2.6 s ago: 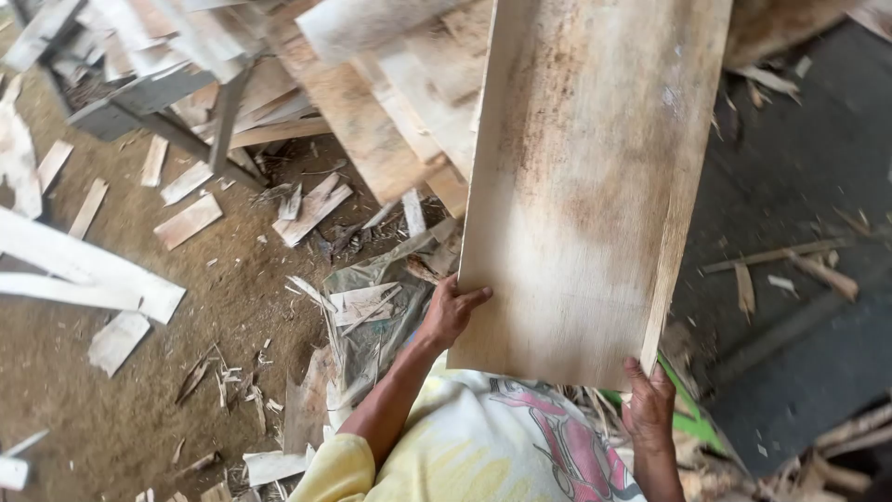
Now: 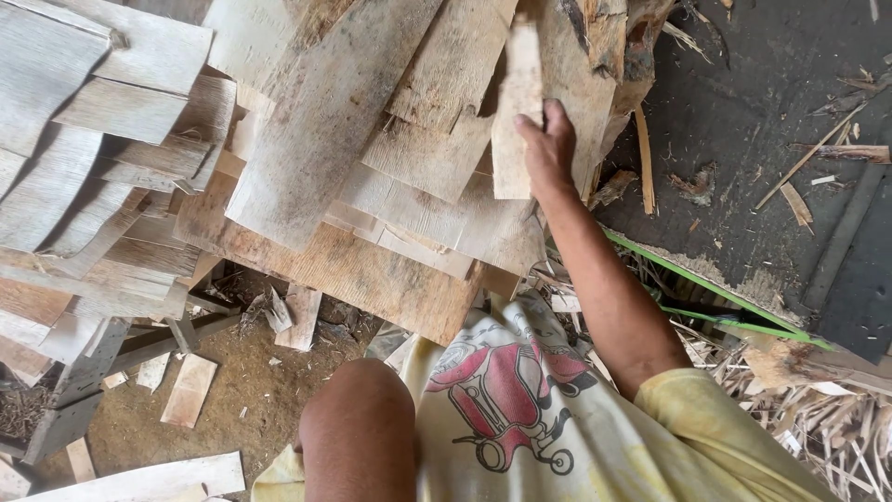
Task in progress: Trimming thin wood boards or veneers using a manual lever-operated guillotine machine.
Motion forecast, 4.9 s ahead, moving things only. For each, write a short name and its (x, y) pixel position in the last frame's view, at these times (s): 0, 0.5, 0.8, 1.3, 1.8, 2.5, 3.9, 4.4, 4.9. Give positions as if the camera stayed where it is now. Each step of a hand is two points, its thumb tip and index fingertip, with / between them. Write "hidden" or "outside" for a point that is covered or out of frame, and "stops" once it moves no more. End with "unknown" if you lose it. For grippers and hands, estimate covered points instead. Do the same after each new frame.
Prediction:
small pale veneer scrap: (519, 112) (698, 185) (690, 252) hidden hidden hidden hidden hidden hidden
ragged veneer sheet with dark split: (599, 31) (599, 31) (599, 31) (599, 31) outside (700, 6) (654, 135) (703, 173) (774, 164)
right hand: (523, 120)/(527, 113) (703, 202)/(716, 187) (709, 251)/(711, 242) (662, 69)/(716, 38) (615, 55)/(634, 52) (709, 172)/(716, 172) (688, 375)/(700, 379) (708, 454)/(701, 448) (730, 375)/(725, 372)

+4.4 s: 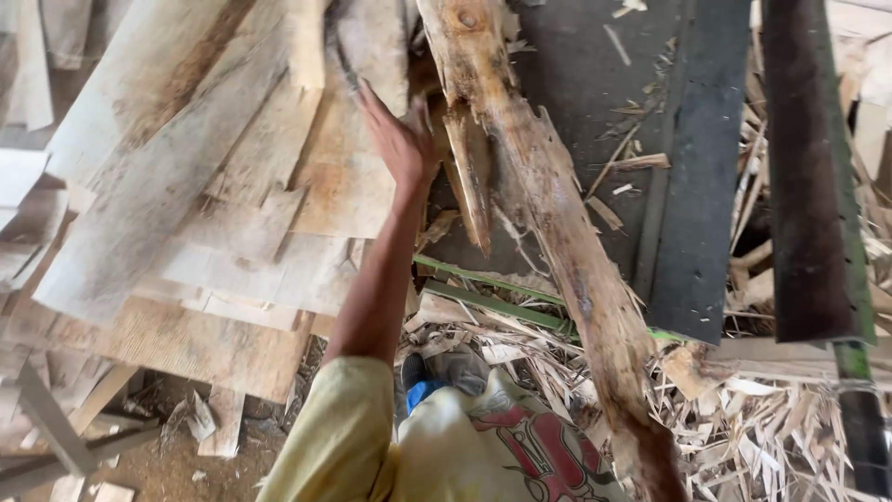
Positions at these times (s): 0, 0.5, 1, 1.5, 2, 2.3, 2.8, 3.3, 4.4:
ragged veneer sheet with dark split: (544, 195) (558, 182) (567, 206) (616, 154) (618, 181) (613, 194) (725, 220) (705, 214) (646, 189)
long veneer strip with round knot: hidden hidden hidden (476, 210) (485, 219) (480, 227) (568, 221) (532, 213) (496, 217)
left hand: (423, 103)/(370, 88) (604, 264)/(557, 235) (550, 251)/(562, 246) (441, 279)/(447, 278) (446, 297)/(447, 291) (454, 307)/(453, 293) (519, 339)/(518, 337) (453, 341)/(446, 333) (461, 309)/(461, 290)
right hand: (620, 452)/(619, 447) (586, 371)/(589, 369) (569, 387)/(582, 363) (646, 411)/(642, 387) (631, 376)/(651, 371) (617, 360)/(626, 350) (719, 418)/(709, 415) (761, 418)/(749, 407) (635, 351)/(632, 364)

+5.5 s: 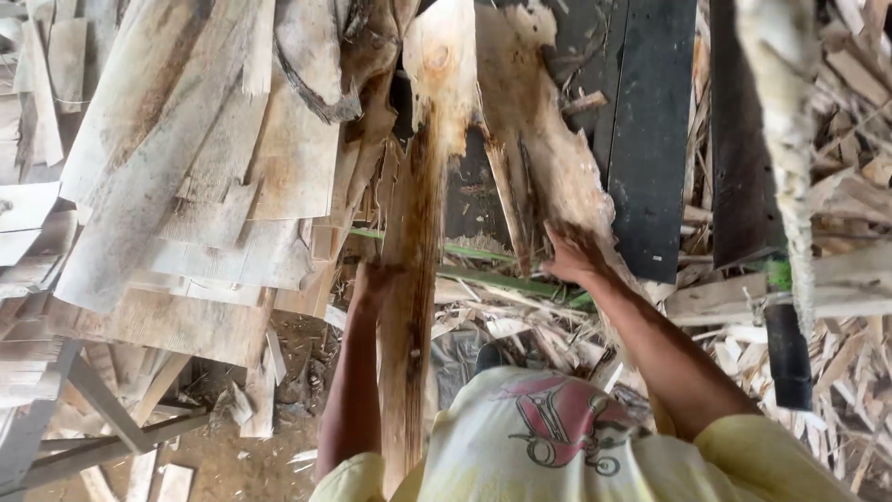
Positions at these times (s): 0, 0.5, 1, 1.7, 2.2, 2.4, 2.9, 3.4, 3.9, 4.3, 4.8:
ragged veneer sheet with dark split: (546, 153) (551, 186) (548, 187) (538, 186) (553, 187) (559, 189) (546, 205) (637, 184) (653, 186) (656, 174) (656, 165)
long veneer strip with round knot: (415, 230) (443, 264) (441, 270) (416, 328) (355, 261) (324, 199) (366, 142) stops
green guillotine blade lever with black handle: (753, 174) (753, 174) (753, 174) (753, 174) (753, 174) (753, 174) (753, 174) (753, 174) (753, 174) (766, 198) (768, 199)
left hand: (406, 266)/(397, 258) (436, 345)/(428, 333) (437, 258)/(419, 252) (407, 344)/(400, 351) (325, 259)/(323, 244) (314, 124)/(291, 113) (524, 282)/(519, 284) (572, 231)/(564, 224) (602, 226)/(586, 198) (610, 202)/(590, 167) (612, 176)/(593, 147)
right hand: (541, 265)/(548, 218) (536, 196)/(535, 165) (520, 223)/(505, 183) (526, 221)/(501, 186) (538, 227)/(516, 187) (549, 237)/(544, 200) (627, 336)/(660, 310) (658, 336)/(662, 327) (679, 332)/(684, 324) (777, 340)/(770, 317) (777, 336)/(775, 321)

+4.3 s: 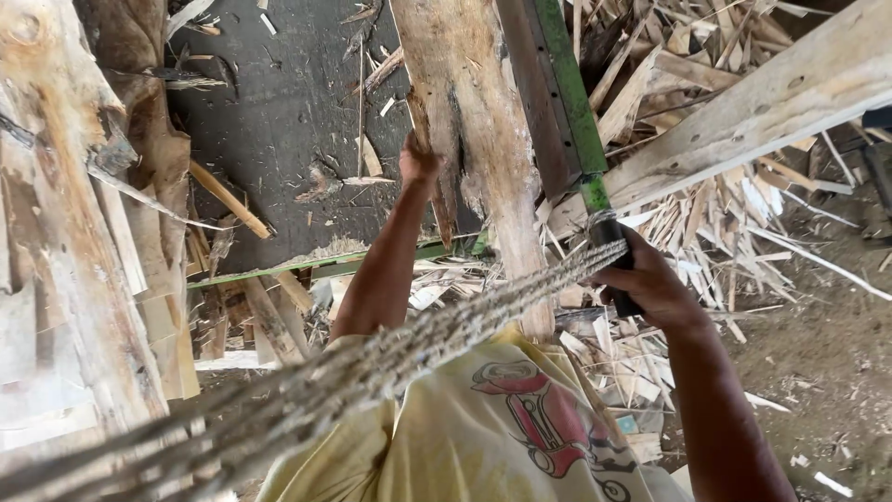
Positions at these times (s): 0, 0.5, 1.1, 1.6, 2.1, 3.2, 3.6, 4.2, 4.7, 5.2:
ragged veneer sheet with dark split: (471, 112) (466, 94) (461, 88) (463, 93) (436, 108) (267, 100) (149, 113) (314, 152) (375, 148) (360, 161)
green guillotine blade lever with black handle: (560, 112) (565, 105) (549, 103) (546, 105) (541, 127) (557, 128) (553, 126) (540, 134) (569, 125) (549, 117)
left hand: (441, 157)/(408, 127) (432, 128)/(403, 102) (432, 132)/(405, 105) (423, 132)/(406, 101) (399, 162)/(388, 139) (283, 146)/(276, 142) (195, 153)/(204, 157) (335, 184)/(342, 183) (382, 177)/(387, 179) (368, 186)/(381, 180)
right hand: (598, 261)/(592, 236) (604, 250)/(603, 232) (577, 269)/(591, 242) (573, 257)/(592, 232) (568, 272)/(589, 243) (571, 257)/(588, 244) (572, 260)/(591, 253) (566, 267)/(584, 246) (594, 264)/(602, 235) (573, 265)/(586, 262)

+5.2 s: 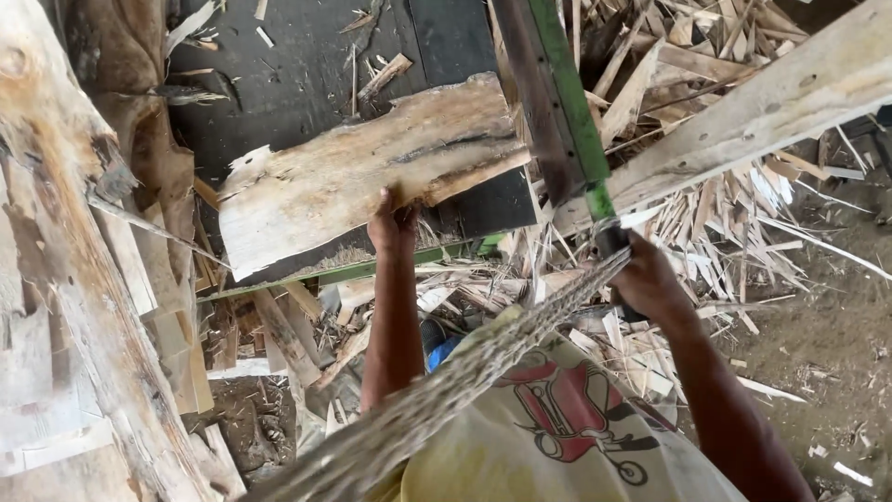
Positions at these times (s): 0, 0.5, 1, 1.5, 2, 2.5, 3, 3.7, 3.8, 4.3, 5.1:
ragged veneer sheet with dark split: (374, 170) (357, 164) (345, 122) (213, 91) (309, 159) (197, 212) (197, 212) (197, 212) (197, 212) (361, 156) (483, 144)
long veneer strip with round knot: (84, 293) (84, 293) (84, 293) (84, 293) (84, 293) (105, 368) (31, 391) (97, 308) (102, 311) (244, 267) (244, 267)
green guillotine blade lever with black handle: (560, 119) (557, 111) (563, 128) (563, 126) (556, 124) (552, 127) (552, 127) (552, 127) (552, 127) (552, 127) (581, 119)
left hand: (381, 193)/(394, 187) (338, 194)/(346, 190) (354, 149)/(363, 146) (323, 77)/(329, 86) (319, 248)/(288, 238) (263, 343)/(182, 353) (240, 354)/(185, 341) (230, 344)/(203, 322) (236, 344)/(205, 320) (377, 261)/(345, 241) (485, 257)/(471, 255)
right hand: (588, 265)/(601, 262) (597, 271)/(601, 257) (597, 265)/(604, 251) (596, 260)/(605, 252) (588, 248)/(596, 244) (550, 307)/(555, 305) (282, 293)/(290, 232) (331, 386)/(336, 381) (377, 370)/(377, 364) (497, 336)/(494, 329) (621, 288)/(620, 235)

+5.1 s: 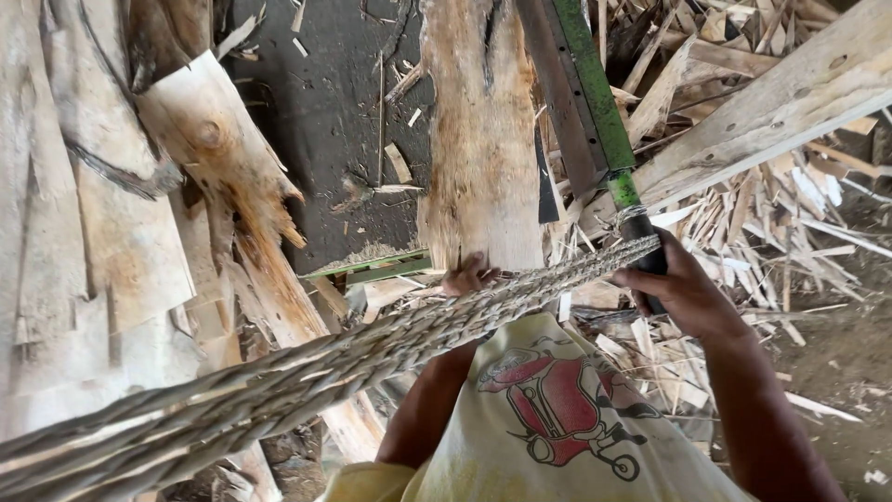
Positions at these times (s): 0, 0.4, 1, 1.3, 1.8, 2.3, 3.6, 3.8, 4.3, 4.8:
ragged veneer sheet with dark split: (481, 132) (482, 98) (487, 99) (484, 92) (473, 124) (390, 206) (473, 166) (476, 165) (486, 114) (488, 113)
green guillotine blade lever with black handle: (583, 112) (580, 107) (567, 125) (562, 121) (573, 112) (575, 135) (575, 135) (574, 131) (571, 118) (566, 128)
left hand: (493, 254)/(480, 252) (492, 207)/(493, 211) (495, 191)/(493, 194) (494, 195)/(492, 201) (472, 248)/(472, 244) (325, 326)/(345, 316) (459, 248)/(456, 243) (460, 213)/(458, 207) (460, 155)/(455, 156) (460, 153)/(452, 143)
right hand: (622, 279)/(624, 228) (614, 275)/(629, 239) (609, 278)/(629, 248) (596, 276)/(611, 250) (620, 261)/(619, 240) (488, 247)/(509, 199) (594, 262)/(598, 253) (661, 234)/(623, 225) (611, 274)/(624, 235) (609, 277)/(629, 239)

